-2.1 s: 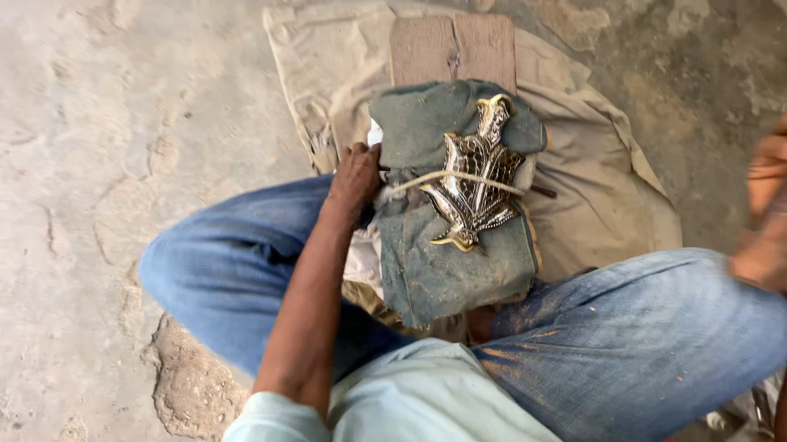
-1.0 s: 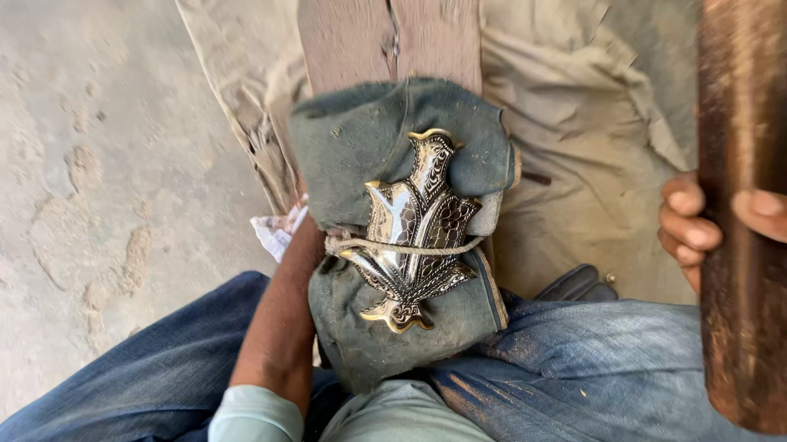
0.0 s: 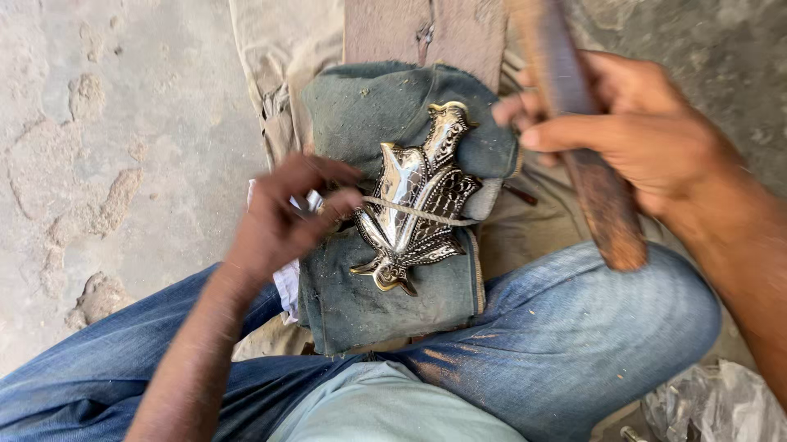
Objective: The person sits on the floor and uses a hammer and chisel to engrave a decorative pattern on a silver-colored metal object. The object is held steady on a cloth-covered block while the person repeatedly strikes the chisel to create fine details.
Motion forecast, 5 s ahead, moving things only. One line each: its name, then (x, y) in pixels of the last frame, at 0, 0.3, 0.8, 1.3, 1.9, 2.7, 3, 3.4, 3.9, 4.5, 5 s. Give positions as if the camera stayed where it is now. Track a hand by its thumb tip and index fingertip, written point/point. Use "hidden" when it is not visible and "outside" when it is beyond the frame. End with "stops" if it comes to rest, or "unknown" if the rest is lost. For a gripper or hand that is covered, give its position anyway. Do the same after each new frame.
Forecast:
wooden mallet stick: (575, 123) (532, 112) (488, 89) (505, 126) (499, 147) (610, 164) (671, 151) (631, 121) (499, 35) (580, 23) (520, 105)
small metal chisel: (307, 206) (354, 210) (340, 163) (327, 119) (309, 191) (395, 172) (388, 173) (378, 156) (369, 151) (370, 150) (377, 154)
engraved silver metal vase: (416, 205) (432, 198) (417, 192) (408, 208) (411, 216) (420, 224) stops
gray-green cloth pad: (396, 206) (396, 206) (387, 184) (377, 207) (380, 232) (390, 238) stops
off-white cord loop: (416, 212) (416, 212) (418, 244) (413, 277) stops
left hand: (357, 204)/(356, 176) (398, 223)/(375, 181) (391, 287)/(402, 242) (346, 101)/(341, 89) (328, 159)/(324, 163) (402, 207)/(398, 191) (395, 202)/(393, 180) (386, 188)/(376, 146) (381, 183)/(363, 141) (381, 182)/(367, 140) (383, 187)/(373, 144)
right hand: (537, 144)/(526, 89) (515, 163)/(509, 96) (475, 137)/(473, 96) (494, 165)/(481, 124) (482, 178)/(476, 151) (592, 181)/(592, 162) (638, 156)/(651, 135) (576, 157)/(600, 102) (541, 102)/(518, 68) (580, 111)/(550, 95) (570, 119)/(541, 105)

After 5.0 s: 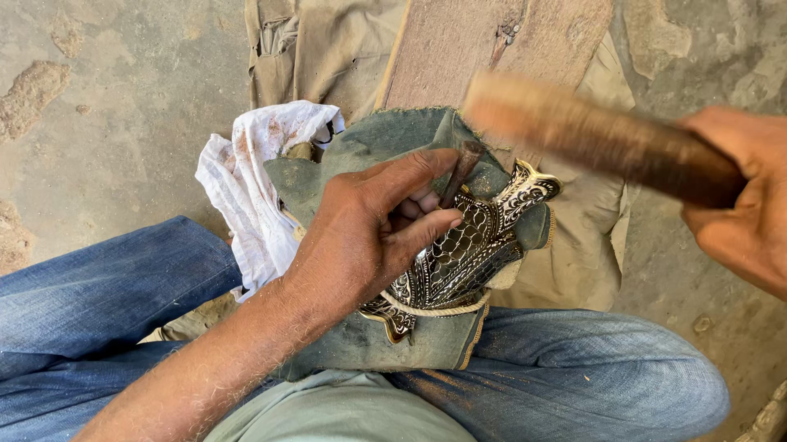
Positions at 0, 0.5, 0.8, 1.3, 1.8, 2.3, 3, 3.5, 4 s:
wooden mallet stick: (615, 141) (728, 105) (631, 163) (709, 127) (727, 150) (720, 247) (691, 239) (712, 255) (717, 272)
small metal chisel: (459, 176) (461, 181) (467, 180) (471, 193) (483, 195) (524, 219) (518, 229) (520, 228) (518, 222)
left hand: (455, 225)/(456, 160) (457, 227)/(464, 157) (452, 228)/(462, 163) (459, 233)/(476, 168) (461, 239)/(485, 177) (491, 254)/(520, 205) (489, 252)/(524, 208) (493, 252)/(526, 205) (490, 251)/(519, 203)
right hand: (667, 184)/(645, 155) (651, 184)/(647, 178) (694, 212)/(674, 185) (669, 219)/(666, 201) (666, 224)/(682, 192) (657, 255)/(707, 206) (613, 337)/(640, 314) (615, 331)/(636, 306) (624, 320)/(646, 320)

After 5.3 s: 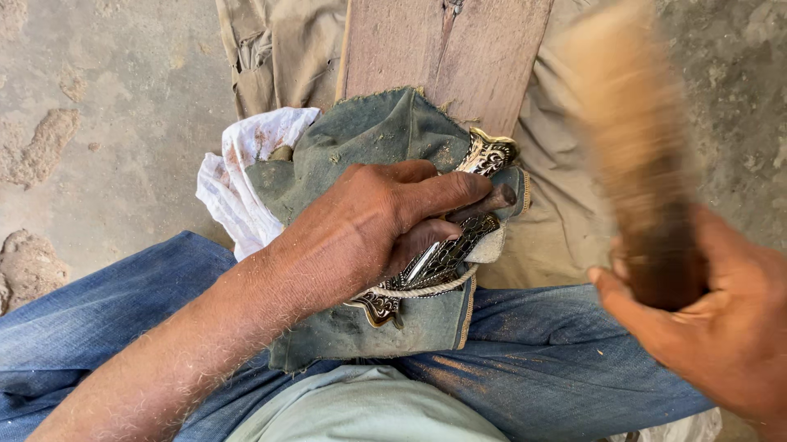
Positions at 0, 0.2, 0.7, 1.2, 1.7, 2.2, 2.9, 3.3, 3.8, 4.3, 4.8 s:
wooden mallet stick: (637, 166) (659, 159) (572, 206) (584, 183) (666, 165) (646, 211) (723, 185) (772, 283) (614, 182) (590, 175) (745, 138)
small metal chisel: (483, 205) (483, 202) (480, 202) (480, 196) (484, 200) (477, 201) (484, 204) (459, 175) (463, 187) (463, 188) (460, 176)
left hand: (463, 230)/(496, 181) (461, 229)/(494, 175) (459, 230)/(493, 174) (459, 228)/(488, 171) (469, 230)/(500, 172) (462, 231)/(492, 181) (462, 236)/(495, 180) (445, 212)/(459, 162) (454, 212)/(470, 160) (452, 215)/(470, 164) (449, 218)/(469, 161)
right hand: (610, 267)/(638, 239) (604, 261)/(631, 229) (586, 290)/(609, 262) (603, 283)/(634, 254) (625, 264)/(649, 236) (651, 310)/(680, 279) (657, 284)/(686, 260) (723, 280)/(770, 210) (684, 235)/(674, 187) (669, 234)/(650, 183) (632, 211)/(663, 158)

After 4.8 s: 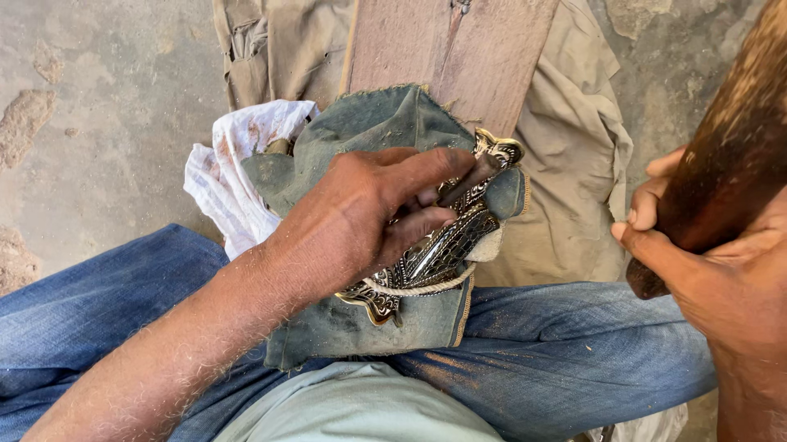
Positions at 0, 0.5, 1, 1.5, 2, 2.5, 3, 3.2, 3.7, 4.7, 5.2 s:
wooden mallet stick: (732, 153) (576, 180) (561, 152) (535, 161) (723, 188) (538, 160) (751, 158) (758, 228) (751, 192) (738, 185) (622, 210)
small metal chisel: (469, 180) (472, 195) (469, 191) (470, 196) (480, 192) (474, 195) (463, 150) (480, 161) (501, 188) (509, 192) (514, 198)
left hand: (456, 222)/(477, 165) (456, 222)/(477, 170) (457, 222)/(481, 168) (454, 227)/(483, 174) (456, 230)/(486, 171) (459, 223)/(501, 170) (454, 200)/(458, 156) (468, 210)/(482, 158) (476, 224)/(517, 165) (479, 230)/(515, 173) (487, 232)/(531, 177)
right hand: (626, 218)/(656, 169) (646, 236)/(654, 195) (633, 238)/(635, 194) (607, 228)/(601, 186) (611, 201)/(644, 157) (612, 243)/(608, 191) (626, 243)/(678, 189) (655, 246)/(727, 212) (647, 244)/(676, 210) (634, 244)/(644, 238) (652, 258)/(662, 232)

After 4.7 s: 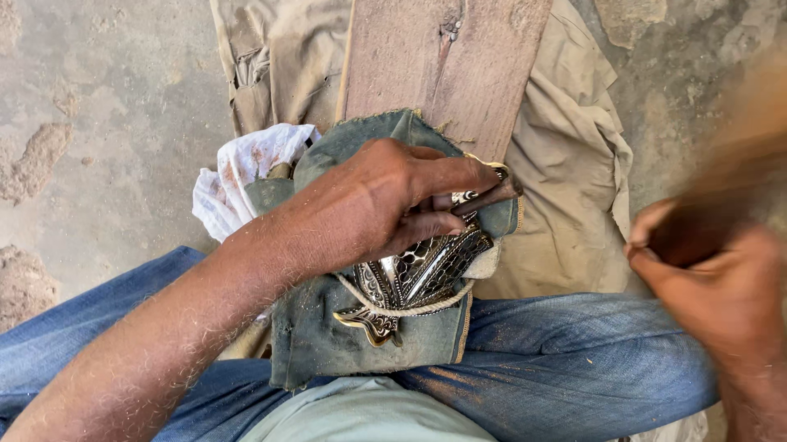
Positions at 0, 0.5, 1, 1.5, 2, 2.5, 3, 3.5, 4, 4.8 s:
wooden mallet stick: (719, 178) (613, 210) (630, 205) (693, 181) (753, 242) (679, 149) (636, 189) (752, 157) (620, 185) (618, 186)
small metal chisel: (487, 198) (491, 203) (492, 210) (487, 196) (491, 152) (504, 178) (504, 178) (499, 171) stops
left hand: (462, 235)/(492, 179) (467, 237)/(506, 181) (471, 237)/(517, 187) (481, 218)/(520, 170) (470, 195)/(487, 142) (480, 222)/(515, 163) (479, 223)/(514, 164) (474, 218)/(507, 154) (473, 218)/(504, 158) (473, 219)/(506, 151)
right hand: (625, 242)/(633, 237) (647, 256)/(654, 229) (644, 264)/(656, 242) (625, 250)/(650, 227) (693, 251)/(759, 185) (657, 242)/(674, 208) (668, 253)/(680, 210) (651, 243)/(669, 201) (643, 247)/(642, 225) (641, 251)/(645, 222)

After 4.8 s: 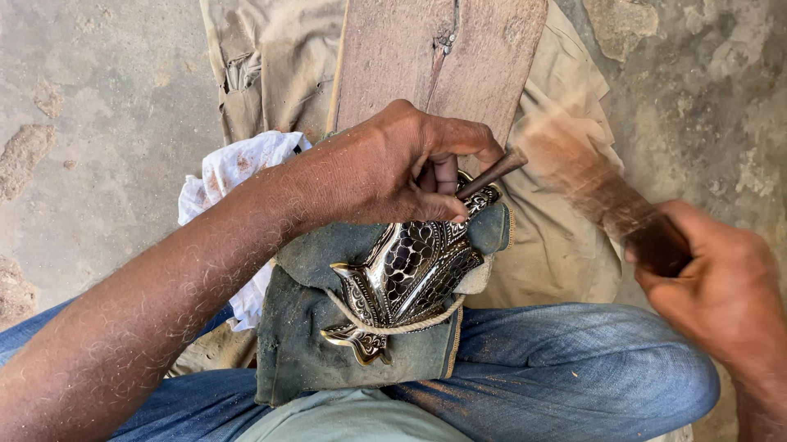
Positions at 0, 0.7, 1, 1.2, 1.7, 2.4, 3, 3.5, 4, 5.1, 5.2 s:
wooden mallet stick: (605, 196) (620, 181) (698, 149) (677, 158) (624, 195) (729, 235) (663, 200) (687, 175) (693, 170) (656, 175) (721, 237)
small metal chisel: (491, 176) (493, 171) (495, 174) (497, 171) (492, 174) (494, 190) (498, 203) (497, 202) (500, 201) (494, 199) (500, 196)
left hand: (465, 222)/(497, 158) (464, 220)/(500, 156) (466, 221)/(497, 162) (464, 219)/(502, 157) (460, 220)/(501, 159) (468, 230)/(491, 183) (469, 237)/(511, 187) (466, 240)/(505, 185) (467, 241)/(502, 189) (472, 238)/(506, 182) (472, 236)/(503, 184)
right hand: (628, 260)/(632, 231) (626, 263)/(628, 239) (630, 247)/(640, 218) (643, 256)/(652, 224) (640, 253)/(652, 223) (641, 262)/(674, 225) (652, 271)/(660, 244) (647, 257)/(659, 221) (643, 256)/(650, 233) (641, 260)/(648, 228) (658, 249)/(690, 208)

